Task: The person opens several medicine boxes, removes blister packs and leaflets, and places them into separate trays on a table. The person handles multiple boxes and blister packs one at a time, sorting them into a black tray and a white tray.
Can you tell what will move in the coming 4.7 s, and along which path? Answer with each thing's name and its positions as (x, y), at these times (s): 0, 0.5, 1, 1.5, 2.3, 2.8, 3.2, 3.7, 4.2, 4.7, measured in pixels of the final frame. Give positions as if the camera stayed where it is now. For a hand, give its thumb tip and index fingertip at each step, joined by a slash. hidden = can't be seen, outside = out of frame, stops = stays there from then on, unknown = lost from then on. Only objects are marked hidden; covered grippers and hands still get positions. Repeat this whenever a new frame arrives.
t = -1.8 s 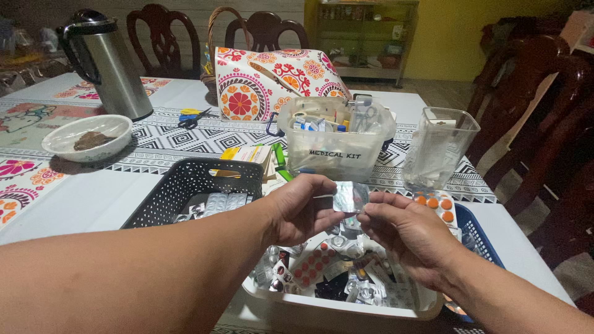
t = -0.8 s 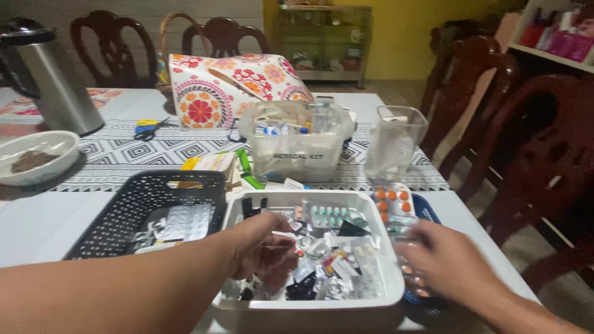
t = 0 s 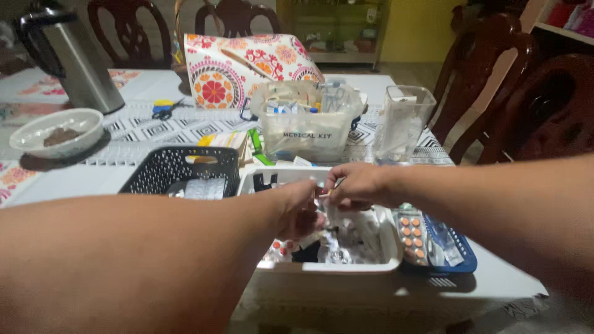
small white foil blister piece: (325, 202) (304, 177) (278, 169) (307, 184) hidden hidden hidden hidden hidden hidden
silver blister pack of green-and-white capsules: (327, 180) (327, 180) (327, 180) (327, 180) (327, 180) (313, 168) (309, 152) (330, 139) (331, 143) (336, 136)
left hand: (322, 195)/(321, 212) (296, 173)/(304, 179) (267, 156)/(276, 164) (294, 187)/(303, 188) (299, 159)/(306, 171) (281, 182)/(283, 189) (292, 148)/(298, 160) (320, 171)/(323, 176) (321, 174)/(329, 187) (315, 164)/(324, 178)
right hand: (333, 208)/(330, 198) (313, 178)/(306, 181) (288, 166)/(285, 183) (307, 185)/(315, 186) (428, 177)/(439, 186) (320, 195)/(327, 175) (322, 158)/(314, 165) (350, 148)/(346, 157) (354, 142)/(358, 152) (358, 141)/(354, 153)

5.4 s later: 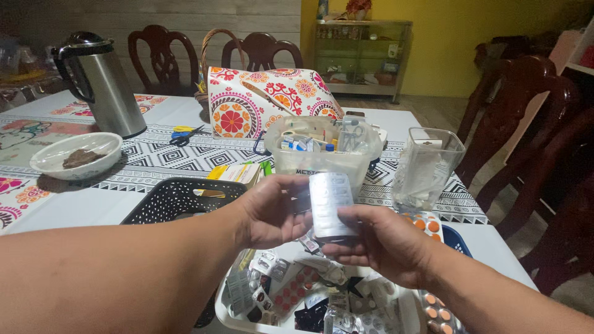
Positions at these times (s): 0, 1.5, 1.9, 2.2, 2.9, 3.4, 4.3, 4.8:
silver blister pack of green-and-white capsules: (332, 206) (411, 223) hidden hidden hidden hidden hidden hidden
left hand: (308, 179)/(318, 190) (304, 193)/(316, 201) (292, 204)/(304, 215) (290, 221)/(292, 231) (278, 238)/(283, 240) (303, 178)/(325, 189) (304, 183)/(328, 194) (308, 185)/(331, 194)
right hand: (343, 209)/(327, 223) (408, 231)/(413, 250) (453, 298)/(471, 314) (368, 247)/(374, 247) (337, 234)/(345, 224) (315, 165)/(313, 165) (317, 168)/(308, 177) (323, 169)/(309, 180)

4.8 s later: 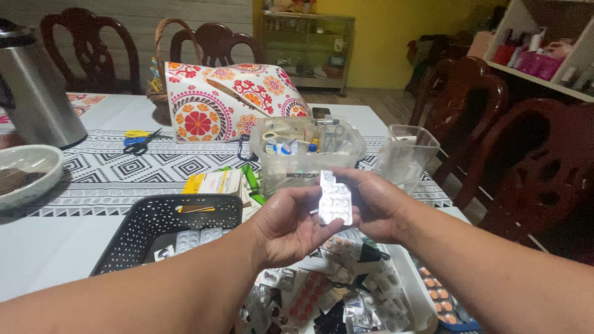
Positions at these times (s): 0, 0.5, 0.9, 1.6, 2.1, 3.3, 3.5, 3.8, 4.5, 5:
narrow blister strip of pale peach tablets: (334, 237) (334, 237) (331, 233) (337, 209) (342, 202) hidden hidden hidden hidden hidden
wide silver blister pack of oblong pills: hidden hidden hidden hidden hidden (332, 249) (332, 249) (329, 243) (354, 197) (359, 191)
left hand: (319, 189)/(345, 197) (292, 248)/(296, 262) (312, 241)/(318, 253) (324, 190)/(338, 198) (322, 190)/(334, 199) (287, 238)/(289, 246) (293, 245)/(296, 255) (297, 238)/(298, 244) (331, 173)/(351, 181) (328, 163)/(346, 174)
right hand: (333, 171)/(317, 183) (444, 250)/(454, 237) (342, 249)/(344, 235) (352, 211)/(343, 218) (361, 212)/(351, 210) (392, 245)/(396, 245) (344, 254)/(346, 237) (342, 255)/(334, 225) (361, 184)/(348, 190) (368, 179)/(353, 190)

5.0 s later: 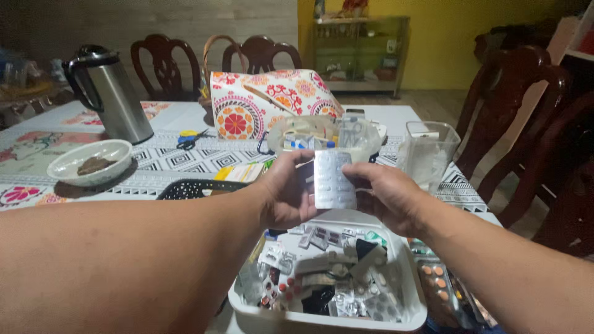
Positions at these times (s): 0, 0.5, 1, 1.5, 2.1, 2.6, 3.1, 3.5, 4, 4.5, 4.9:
silver blister pack of green-and-white capsules: hidden hidden hidden hidden hidden hidden (470, 240) (397, 217) (411, 205) (427, 249) hidden
wide silver blister pack of oblong pills: (334, 180) (334, 185) (335, 187) (342, 193) hidden hidden hidden hidden hidden hidden hidden
blister pack of light orange tablets: (435, 284) (435, 284) (435, 284) (435, 284) (435, 284) (435, 284) (435, 284) (435, 284) (435, 284) (450, 284) (444, 279)
left hand: (313, 156)/(330, 166) (312, 158)/(330, 168) (311, 158)/(335, 172) (318, 163)/(341, 178) (301, 190)/(317, 204) (279, 209)/(292, 222) (288, 216)/(297, 226) (388, 205)/(393, 211) (392, 193)/(395, 189) (426, 235)/(423, 231) (398, 218)/(409, 215)
right hand: (347, 170)/(338, 181) (346, 172)/(336, 182) (348, 172)/(338, 181) (354, 177)/(342, 186) (442, 266)/(465, 269) (372, 260)/(379, 253) (460, 231)/(469, 232) (387, 237)/(395, 212) (426, 270)/(436, 238) (439, 286)/(445, 264) (435, 282)/(437, 241)

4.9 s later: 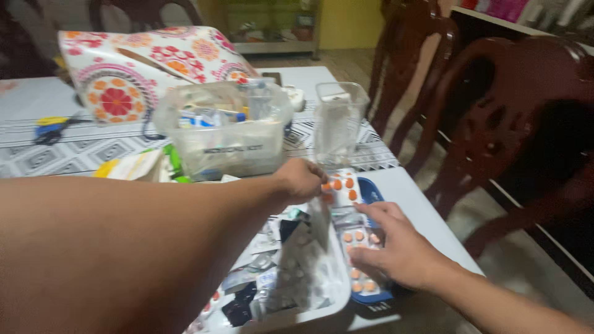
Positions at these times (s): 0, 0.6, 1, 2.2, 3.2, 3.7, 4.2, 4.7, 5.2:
blister pack of light orange tablets: (360, 249) (344, 271) stops
blister strip of red tablets: (212, 302) (212, 302) (212, 302) (201, 305) (210, 203) (229, 190) (225, 192) (88, 226) hidden
blister pack of dark green capsules: hidden hidden hidden hidden hidden hidden hidden (190, 294) (174, 306)
left hand: (317, 190)/(328, 185) (205, 230)/(208, 237) (187, 256)/(201, 253) (190, 209)/(198, 219) (189, 171)/(218, 186) (219, 183)/(228, 184) (210, 186)/(223, 185) (84, 201)/(98, 195) (143, 184)/(155, 189)
right hand: (353, 252)/(353, 209) (245, 245)/(244, 242) (271, 280)/(259, 269) (202, 304)/(199, 297) (221, 178)/(218, 179) (240, 164)/(239, 175) (237, 164)/(236, 177) (171, 193)/(175, 194) (177, 315)/(169, 294)

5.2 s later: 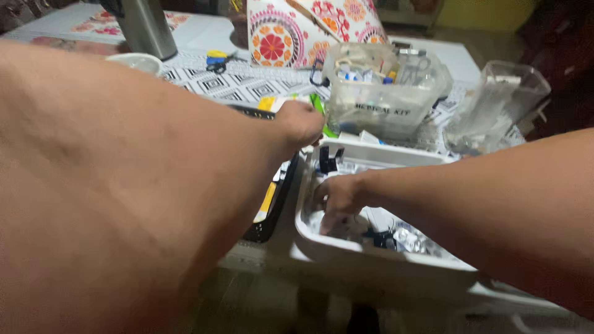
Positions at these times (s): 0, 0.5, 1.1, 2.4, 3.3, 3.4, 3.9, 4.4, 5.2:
blister pack of dark green capsules: (320, 223) (399, 142) (419, 104) hidden (515, 219) stops
silver blister pack with printed foil: hidden hidden hidden hidden (420, 189) (417, 184) (391, 156) (394, 155) (397, 153)
left hand: (318, 117)/(323, 124) (380, 119)/(399, 141) (407, 95)/(446, 105) (405, 139)/(411, 147) (361, 149)/(362, 151) (369, 147)/(371, 151) (373, 144)/(381, 149) (377, 140)/(380, 143) (374, 141)/(381, 142)
right hand: (325, 230)/(316, 213) (401, 121)/(397, 128) (450, 81)/(444, 96) (505, 167)/(524, 182) (420, 179)/(414, 178) (424, 171)/(415, 171) (418, 121)/(410, 133) (410, 139)/(404, 147) (414, 135)/(409, 147)

